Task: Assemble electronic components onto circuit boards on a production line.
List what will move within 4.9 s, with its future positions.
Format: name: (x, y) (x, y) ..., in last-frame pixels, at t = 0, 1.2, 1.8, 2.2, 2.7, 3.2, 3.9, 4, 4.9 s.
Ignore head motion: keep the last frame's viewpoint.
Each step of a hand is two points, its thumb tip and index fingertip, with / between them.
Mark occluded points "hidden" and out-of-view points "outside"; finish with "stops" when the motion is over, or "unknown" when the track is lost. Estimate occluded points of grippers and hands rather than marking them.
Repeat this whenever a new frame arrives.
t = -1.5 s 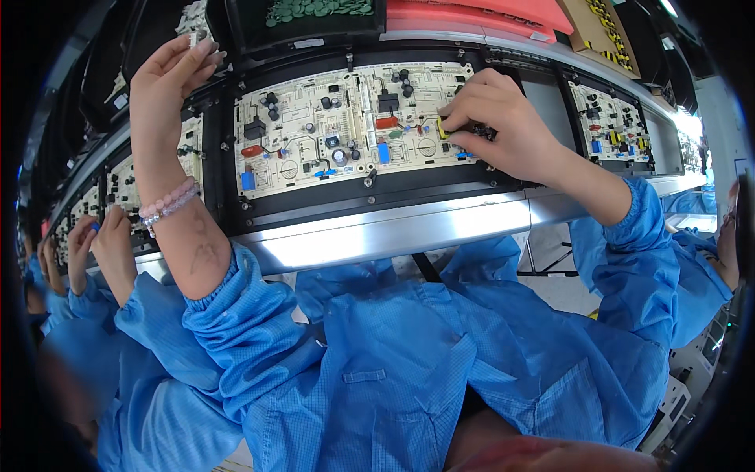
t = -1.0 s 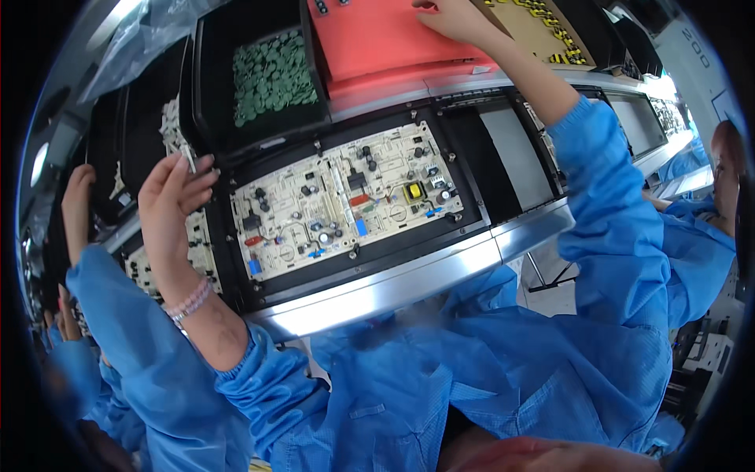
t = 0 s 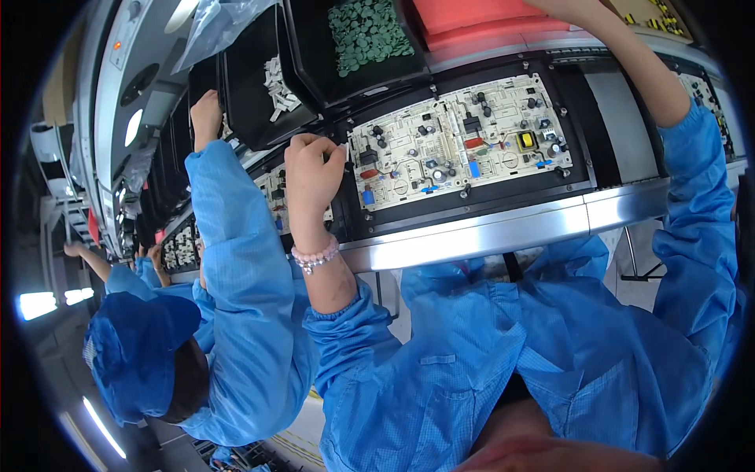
small metal heat sink: hidden (484, 99) (453, 131) (457, 126) (462, 134) (466, 142) (500, 136) stops
green disc component: hidden hidden hidden (375, 76) (349, 73) (355, 90) (438, 150) (432, 158) hidden
left hand: (337, 155)/(329, 158) (346, 92)/(343, 90) (381, 75)/(366, 74) (362, 90)/(364, 77) (343, 79)/(345, 68) (351, 96)/(349, 85) (422, 164)/(421, 154) (421, 166)/(419, 156) (425, 170)/(423, 165)
right hand: outside (492, 108)/(469, 95) (468, 127)/(443, 126) (470, 117)/(450, 123) (482, 128)/(478, 125) (480, 131)/(466, 133) outside unknown

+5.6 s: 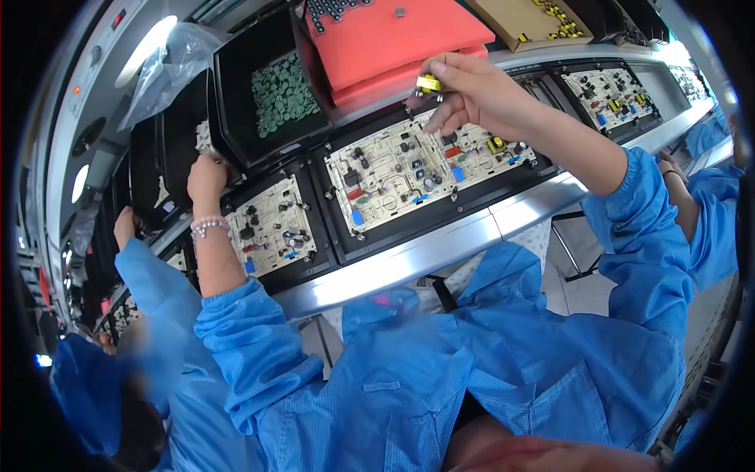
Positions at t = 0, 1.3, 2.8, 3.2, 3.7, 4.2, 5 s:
yellow and black transformer: (429, 86) (418, 169) (462, 153) stops
left hand: (221, 159)/(218, 157) (213, 160)/(205, 165) (230, 240)/(224, 234) (241, 218)/(236, 221) (259, 211)/(252, 216) (260, 206)/(252, 210) (264, 202)/(254, 203)
right hand: (439, 57)/(418, 71) (435, 175)/(416, 163) outside (408, 29)/(403, 19) (428, 59)/(424, 43) (421, 68)/(417, 53) (422, 73)/(418, 58)

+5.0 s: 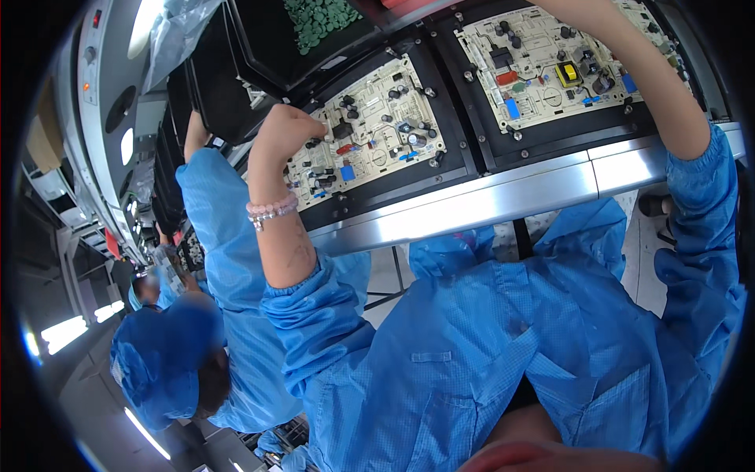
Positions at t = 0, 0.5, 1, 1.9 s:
small metal heat sink: hidden outside (457, 47) (428, 99)
left hand: (322, 130)/(312, 131) (305, 63)/(299, 67) (358, 50)/(349, 40) (305, 78)/(306, 63)
right hand: outside outside (458, 36)/(435, 30) (425, 87)/(416, 92)

